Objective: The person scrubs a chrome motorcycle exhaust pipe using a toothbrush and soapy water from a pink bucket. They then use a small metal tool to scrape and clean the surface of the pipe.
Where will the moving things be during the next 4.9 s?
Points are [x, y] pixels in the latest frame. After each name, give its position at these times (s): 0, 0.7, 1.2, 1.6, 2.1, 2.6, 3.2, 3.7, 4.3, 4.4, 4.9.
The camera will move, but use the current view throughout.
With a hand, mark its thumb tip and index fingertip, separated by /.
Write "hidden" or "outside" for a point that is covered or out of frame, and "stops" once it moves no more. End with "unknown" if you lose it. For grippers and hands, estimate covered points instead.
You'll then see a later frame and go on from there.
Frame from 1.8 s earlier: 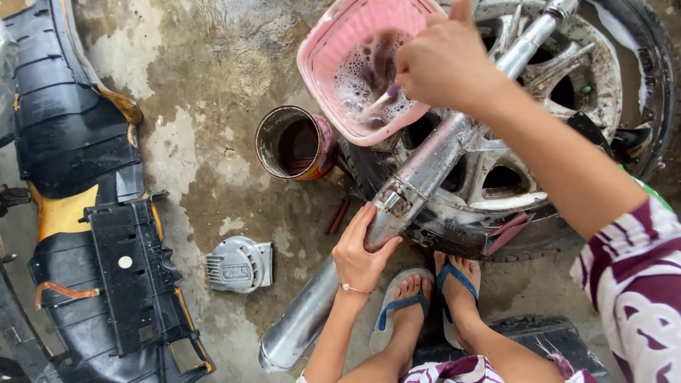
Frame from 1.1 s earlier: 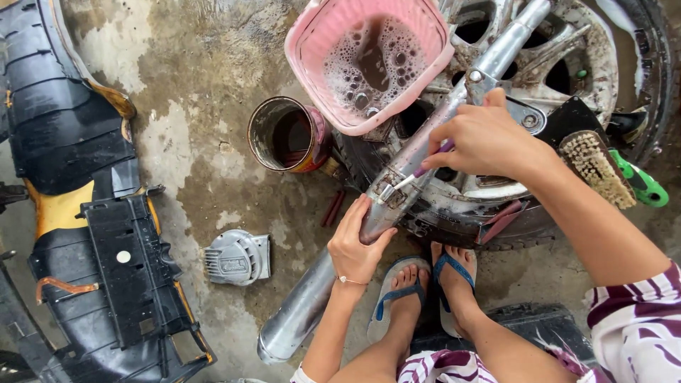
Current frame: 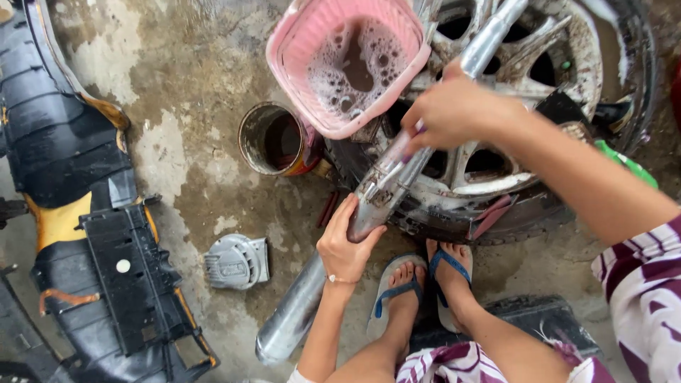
purple and white toothbrush: [408, 156] [400, 163] [397, 165] [467, 87] [375, 72] [412, 169] [406, 164] [413, 149] [367, 85] [372, 74] [412, 156]
right hand: [400, 159]/[421, 151] [394, 164]/[415, 152] [395, 164]/[410, 155] [460, 89]/[486, 67] [371, 71]/[386, 60] [411, 169]/[433, 159] [403, 166]/[418, 154] [416, 148]/[429, 136] [402, 67]/[393, 86] [381, 77]/[394, 75] [419, 153]/[430, 160]

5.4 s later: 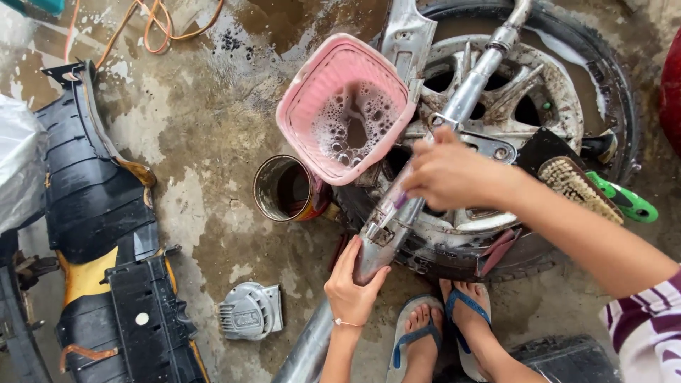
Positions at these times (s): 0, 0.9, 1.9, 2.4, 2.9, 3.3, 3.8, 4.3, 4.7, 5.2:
purple and white toothbrush: [401, 199] [407, 184] [396, 192] [401, 196] [392, 208] [403, 190] [476, 122] [385, 109] [408, 198] [405, 198]
right hand: [408, 194]/[405, 200] [414, 178]/[416, 182] [400, 191]/[403, 186] [409, 193]/[404, 181] [401, 209]/[395, 195] [412, 191]/[407, 177] [488, 117]/[482, 106] [387, 105]/[386, 93] [415, 201]/[413, 189] [417, 200]/[409, 187]

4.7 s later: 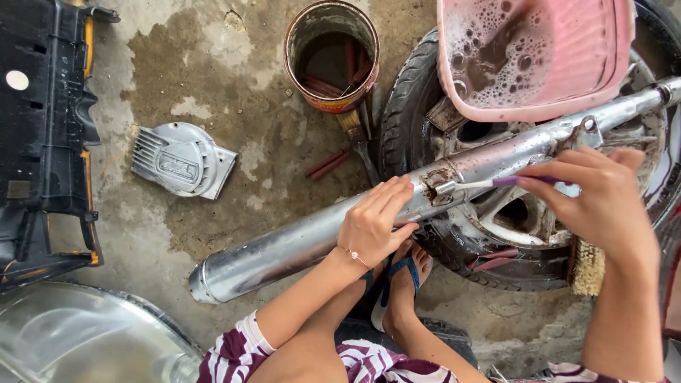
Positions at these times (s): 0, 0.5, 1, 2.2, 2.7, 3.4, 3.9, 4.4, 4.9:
purple and white toothbrush: [509, 181] [502, 177] [496, 172] [524, 74] [515, 190] [499, 181] [509, 184] [597, 46] [494, 219]
right hand: [520, 190]/[520, 175] [515, 188]/[517, 170] [507, 180]/[510, 169] [542, 64]/[548, 63] [532, 192]/[530, 187] [511, 179]/[518, 178] [519, 187]/[520, 185] [597, 41]/[630, 43] [508, 236]/[500, 216]

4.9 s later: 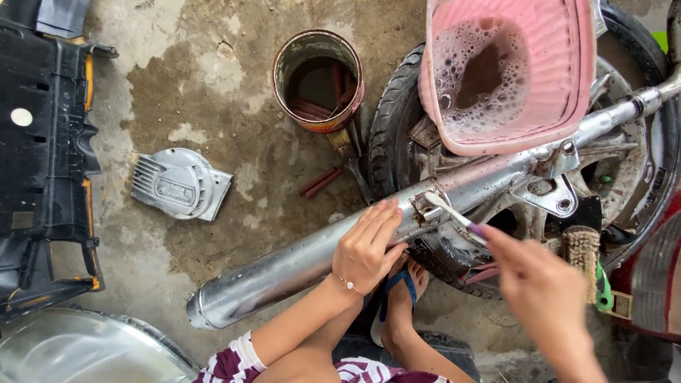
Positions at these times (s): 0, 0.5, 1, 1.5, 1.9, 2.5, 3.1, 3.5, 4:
purple and white toothbrush: [479, 232] [471, 242] [467, 241] [451, 232] [461, 259] [493, 243] [435, 259] [430, 234] [451, 246]
left hand: [403, 240]/[399, 214] [404, 243]/[402, 214] [407, 238]/[398, 205] [409, 237]/[402, 207] [410, 238]/[403, 211] [412, 237]/[399, 201] [409, 240]/[397, 195] [412, 246]/[395, 187] [420, 232]/[392, 176]
right hand: [493, 249]/[485, 229] [486, 276]/[475, 241] [482, 275]/[472, 238] [465, 262]/[456, 228] [465, 286]/[468, 258] [498, 257]/[486, 242] [452, 279]/[437, 253] [437, 262]/[438, 233] [462, 272]/[458, 243]

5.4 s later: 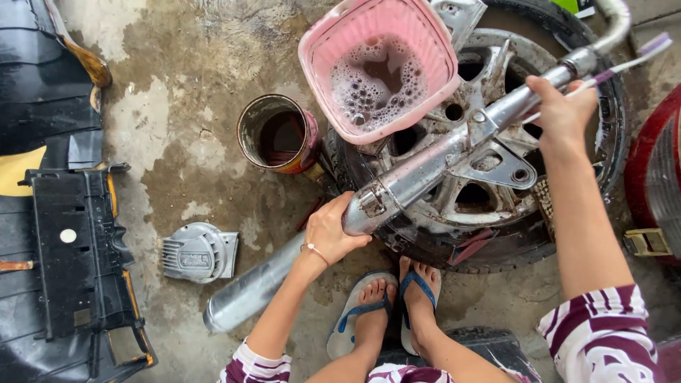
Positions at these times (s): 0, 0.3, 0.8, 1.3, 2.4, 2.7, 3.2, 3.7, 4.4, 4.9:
chrome motorcycle exhaust pipe: [392, 193] [399, 198] [406, 200] [397, 209] [399, 206] stops
purple and white toothbrush: [599, 79] [606, 93] [432, 218] [438, 213] [424, 219] [422, 223] [429, 219] [452, 102] [401, 75] [401, 75]
folded dark red sandpaper piece: [471, 245] [471, 245] [471, 245] [471, 245] [471, 245] [471, 245] [471, 245] [471, 245] [466, 254] [484, 190]
left hand: [368, 238]/[352, 192] [372, 241]/[357, 197] [373, 243]/[364, 204] [349, 232]/[360, 209] [355, 227]/[358, 208] [348, 232]/[359, 208] [349, 237]/[362, 207] [373, 240]/[363, 206] stops
right hand: [529, 78]/[561, 80] [551, 99]/[551, 105] [426, 224]/[429, 217] [423, 215]/[436, 215] [416, 220]/[426, 222] [410, 222]/[428, 229] [419, 223]/[431, 226] [468, 117]/[457, 90] [481, 257]/[479, 250] [484, 203]/[486, 194]

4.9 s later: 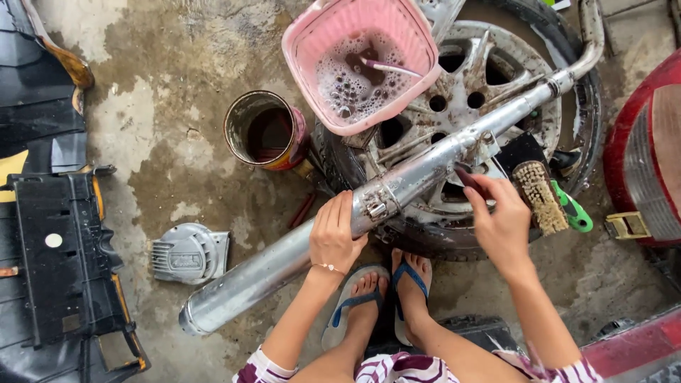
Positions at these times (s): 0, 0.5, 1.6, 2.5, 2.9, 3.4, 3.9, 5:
folded dark red sandpaper piece: [468, 178] [393, 190] [387, 197] [347, 71] [387, 77] [450, 86] [412, 171] [391, 194]
right hand: [466, 188]/[468, 179] [414, 205]/[399, 195] [395, 214]/[384, 199] [383, 73]/[374, 83] [360, 88]/[353, 100] [447, 100]/[442, 94] [429, 193]/[410, 174] [407, 215]/[381, 198]

